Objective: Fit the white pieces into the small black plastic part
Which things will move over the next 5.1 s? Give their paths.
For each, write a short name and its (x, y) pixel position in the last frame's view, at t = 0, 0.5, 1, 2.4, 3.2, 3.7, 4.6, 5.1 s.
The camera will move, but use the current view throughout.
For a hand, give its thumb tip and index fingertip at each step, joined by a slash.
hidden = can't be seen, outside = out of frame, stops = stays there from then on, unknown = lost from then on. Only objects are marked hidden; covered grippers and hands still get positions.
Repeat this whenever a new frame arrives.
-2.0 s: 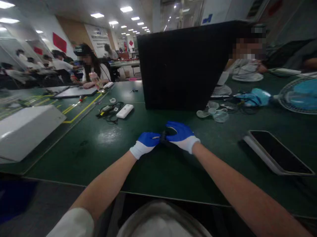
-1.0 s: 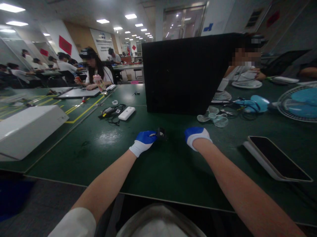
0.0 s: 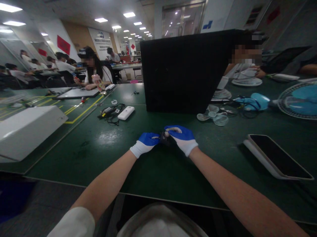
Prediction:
small black plastic part: (164, 139) (163, 138) (164, 138) (105, 132) (115, 133) (119, 131) (183, 134) (175, 132)
white plastic piece with stem: (167, 134) (166, 131) (166, 131) (108, 131) (176, 146) stops
left hand: (159, 139)/(161, 140) (157, 138)/(159, 137) (157, 138)/(160, 137) (102, 132)/(103, 130) unknown
right hand: (169, 131)/(167, 129) (200, 114)/(183, 120) (202, 114)/(187, 119) (200, 116)/(190, 118) (198, 116)/(189, 118) (198, 116)/(189, 118) (198, 116)/(189, 118) (180, 128)/(180, 120)

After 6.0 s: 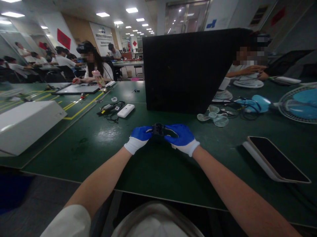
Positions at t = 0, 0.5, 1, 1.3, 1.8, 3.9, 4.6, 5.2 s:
small black plastic part: (158, 130) (158, 131) (161, 134) (163, 135) (163, 135) (168, 127) (169, 124) (168, 129)
small round white gear: (169, 136) (168, 135) (164, 133) hidden hidden hidden hidden (175, 127)
left hand: (151, 132)/(154, 131) (151, 132)/(153, 132) (155, 135)/(158, 135) (157, 137)/(161, 137) (158, 137)/(162, 137) (164, 134)/(166, 131) (171, 127)/(165, 126) (162, 130)/(163, 132)
right hand: (167, 135)/(165, 129) (167, 135)/(171, 138) (166, 131)/(166, 133) (168, 132)/(168, 133) (168, 132)/(170, 133) unknown

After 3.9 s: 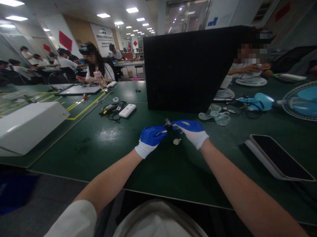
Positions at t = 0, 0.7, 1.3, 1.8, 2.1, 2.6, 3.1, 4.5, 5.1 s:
small black plastic part: (169, 126) (169, 123) (169, 128) (163, 136) (164, 135) (159, 130) (160, 132) (163, 136) (162, 135)
white plastic piece with stem: (177, 142) (177, 142) (177, 142) (177, 142) (177, 142) (177, 142) (173, 135) (166, 129) (165, 128)
small round white gear: hidden hidden (176, 126) (168, 136) (164, 134) (160, 131) (160, 132) hidden hidden
left hand: (165, 133)/(166, 130) (172, 126)/(166, 125) (163, 129)/(163, 131) (157, 138)/(161, 138) (158, 138)/(162, 138) (153, 133)/(156, 132) (153, 134)/(156, 133) (158, 135)/(160, 137) (158, 135)/(159, 136)

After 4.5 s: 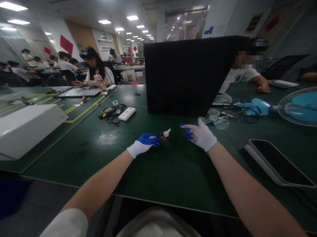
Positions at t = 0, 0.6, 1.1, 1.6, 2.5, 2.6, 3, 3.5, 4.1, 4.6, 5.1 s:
small black plastic part: (163, 140) (163, 139) (161, 136) (120, 127) (107, 135) (107, 135) (117, 131) (114, 126) hidden hidden (181, 131)
white plastic piece with stem: (167, 133) (165, 132) (162, 130) (120, 120) (169, 129) stops
left hand: (159, 139)/(160, 141) (159, 139)/(159, 140) (156, 137)/(156, 137) (118, 128)/(118, 126) (101, 127)/(99, 121) (104, 126)/(101, 120) (115, 129)/(113, 125) (116, 126)/(112, 120) (129, 117)/(128, 114) (144, 120)/(143, 119) (182, 135)/(181, 128)
right hand: (199, 118)/(183, 124) (215, 120)/(193, 117) (215, 120)/(192, 118) (214, 120)/(191, 118) (212, 119)/(191, 118) (212, 119)/(191, 118) (211, 119)/(189, 119) (209, 119)/(189, 119) (207, 118)/(187, 121) (205, 118)/(186, 122) (202, 118)/(183, 123)

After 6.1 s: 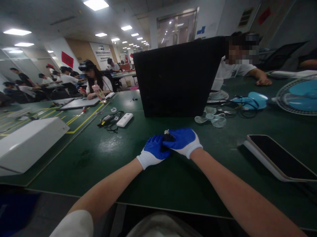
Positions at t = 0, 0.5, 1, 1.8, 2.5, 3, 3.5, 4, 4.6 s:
small black plastic part: (168, 138) (163, 138) (159, 139) (161, 139) (147, 132) (153, 139) (157, 143) stops
left hand: (171, 152)/(167, 136) (158, 140)/(162, 136) (159, 143)/(160, 132) (153, 137)/(157, 141) (143, 135)/(145, 134) (147, 140)/(150, 139) (153, 145)/(156, 146) stops
right hand: (163, 142)/(168, 138) (163, 144)/(156, 141) (164, 137)/(162, 138) (167, 139)/(168, 145) (156, 143)/(159, 138) (162, 140)/(163, 141) (162, 141)/(160, 138) (163, 140)/(163, 141) (162, 141)/(163, 145)

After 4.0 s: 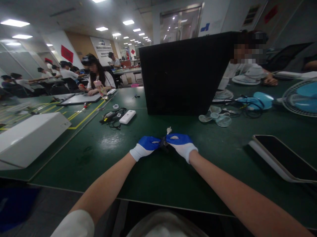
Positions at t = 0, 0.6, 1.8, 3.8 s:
small black plastic part: (164, 144) (164, 142) (160, 135) (163, 142)
white plastic piece with stem: (169, 130) (169, 130) hidden (166, 136)
left hand: (158, 144)/(161, 144) (158, 142)/(161, 143) (155, 138)/(156, 137) (159, 143)/(161, 141)
right hand: (168, 138)/(168, 139) (167, 139)/(168, 143) (174, 136)/(164, 130) (209, 115)/(188, 121)

